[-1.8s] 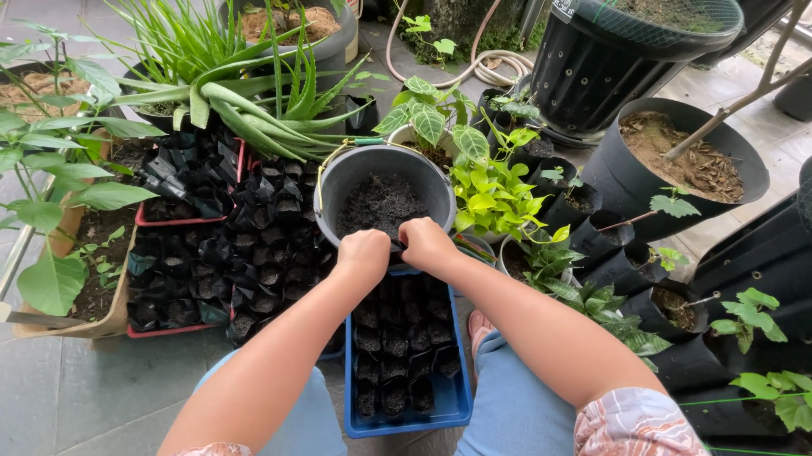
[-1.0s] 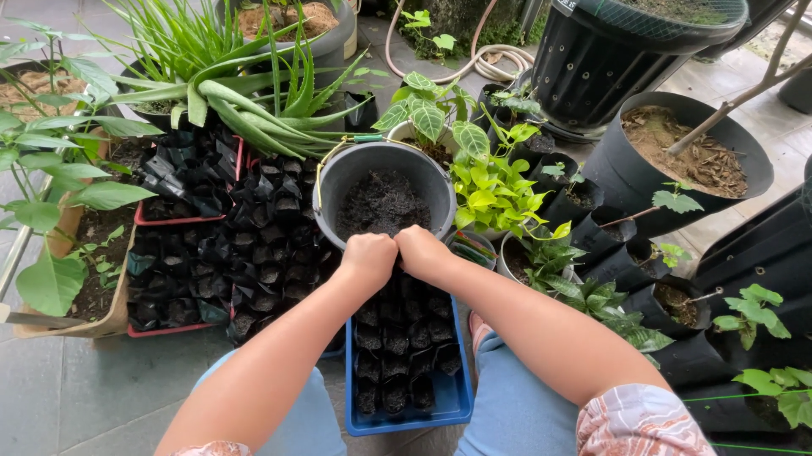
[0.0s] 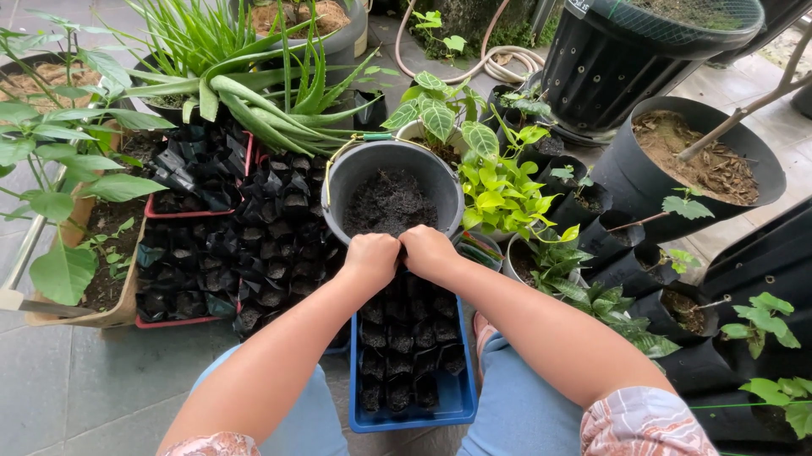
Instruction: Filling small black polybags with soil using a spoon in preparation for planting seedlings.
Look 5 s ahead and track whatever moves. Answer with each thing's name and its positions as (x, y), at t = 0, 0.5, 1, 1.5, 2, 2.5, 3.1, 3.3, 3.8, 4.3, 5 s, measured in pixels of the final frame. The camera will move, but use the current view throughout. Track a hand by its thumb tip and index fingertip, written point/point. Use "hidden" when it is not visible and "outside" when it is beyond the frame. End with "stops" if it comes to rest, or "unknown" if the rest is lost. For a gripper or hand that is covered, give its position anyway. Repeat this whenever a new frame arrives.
small black polybag: (401, 253) (400, 253) (399, 259) (397, 258) (401, 256) (396, 249) (391, 246) (382, 256) (382, 255) (406, 276) (413, 333)
left hand: (389, 256)/(387, 257) (392, 257)/(391, 257) (389, 260)/(387, 259) (384, 255)/(383, 256) (382, 258)/(382, 262) (390, 256)/(390, 247) (381, 251)/(384, 242) (374, 248)/(378, 245) (374, 247)/(376, 242) (395, 269)/(393, 274) (409, 344)/(402, 330)
right hand: (408, 256)/(406, 256) (414, 249)/(408, 252) (411, 248)/(410, 253) (409, 253)/(411, 255) (413, 256)/(419, 253) (406, 248)/(407, 248) (408, 252)/(396, 231) (386, 264)/(383, 249) (397, 276)/(389, 274) (414, 284)/(411, 278) (431, 340)/(424, 332)

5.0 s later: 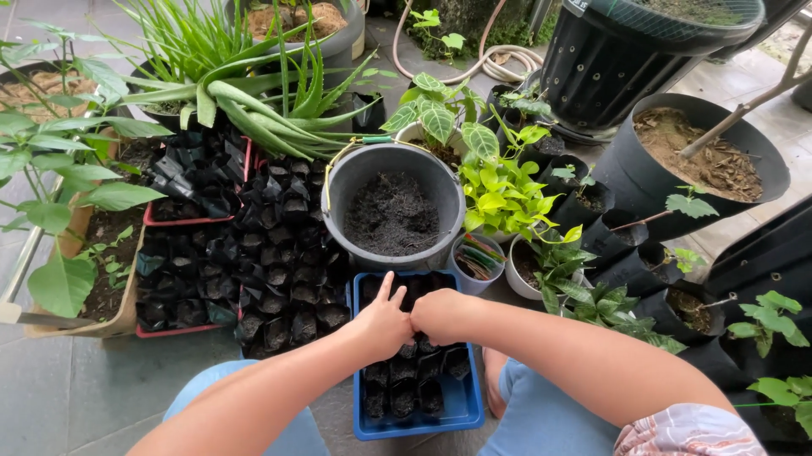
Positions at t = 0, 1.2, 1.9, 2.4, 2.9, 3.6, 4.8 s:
small black polybag: (416, 336) (409, 363) (415, 372) (416, 355) (415, 344) (415, 289) (382, 288)
left hand: (412, 347)/(405, 333) (396, 384)/(390, 373) (397, 403)/(388, 388) (407, 380)/(391, 369) (407, 367)/(389, 355) (379, 265)/(385, 252) (363, 265)/(382, 266)
right hand: (435, 343)/(427, 335) (424, 370)/(432, 377) (435, 398)/(418, 378) (440, 379)/(414, 362) (441, 371)/(423, 352) (423, 306)/(444, 307) (406, 288)/(392, 294)

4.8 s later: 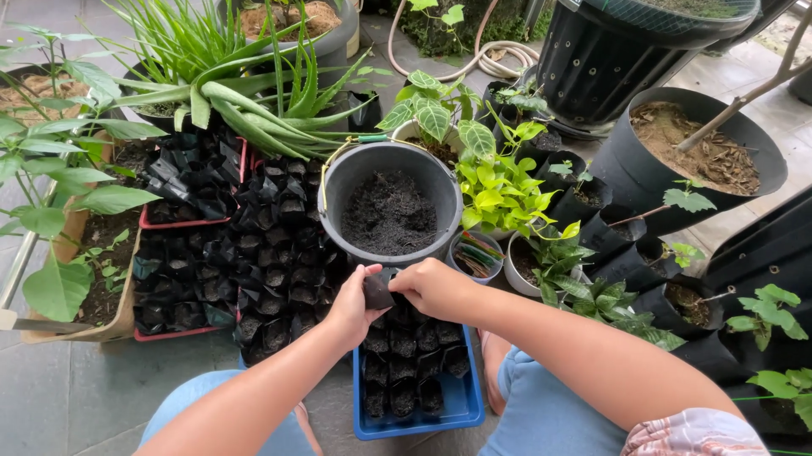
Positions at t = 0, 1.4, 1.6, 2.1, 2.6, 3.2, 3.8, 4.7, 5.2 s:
small black polybag: (378, 291) (377, 287) (376, 285) (365, 266) (327, 231) (338, 233) stops
metal spoon: hidden hidden hidden hidden hidden hidden (396, 230) (436, 234) (436, 232)
left hand: (359, 269)/(378, 269) (358, 259)/(376, 257) (358, 260)/(380, 258) (339, 245)/(361, 240) (297, 213)/(322, 205) (310, 213)/(334, 207) (313, 216)/(337, 210) stops
right hand: (402, 291)/(388, 298) (390, 295)/(379, 279) (388, 294)/(377, 278) (391, 236)/(379, 229) (428, 236)/(425, 231) (400, 235)/(400, 239) (402, 227)/(402, 231) (463, 224)/(449, 227) (469, 220)/(456, 224)

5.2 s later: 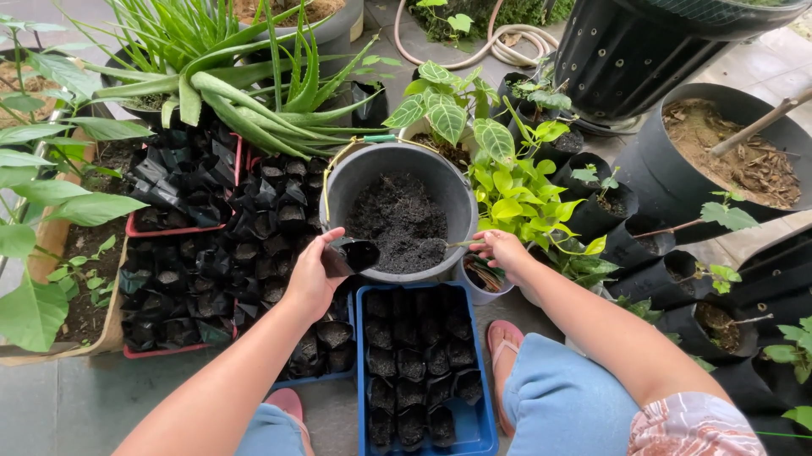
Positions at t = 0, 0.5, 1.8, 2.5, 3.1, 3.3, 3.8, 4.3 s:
small black polybag: (349, 257) (350, 256) (372, 262) (327, 250) (328, 261) (332, 261) (350, 238) (370, 229)
metal spoon: (450, 244) (448, 241) (398, 256) (432, 227) (418, 253) (425, 252) (437, 238) (445, 240)
left hand: (320, 240)/(341, 230) (320, 239)/(343, 231) (355, 242)/(383, 239) (297, 236)/(309, 247) (300, 242)/(327, 237) (303, 242)/(328, 238) (318, 231)/(338, 226) (338, 218)/(361, 212)
right hand: (488, 233)/(473, 236) (487, 226)/(472, 229) (415, 264)/(407, 264) (450, 215)/(446, 220) (427, 242)/(423, 252) (440, 239)/(429, 248) (477, 229)/(459, 231) (484, 228)/(467, 235)

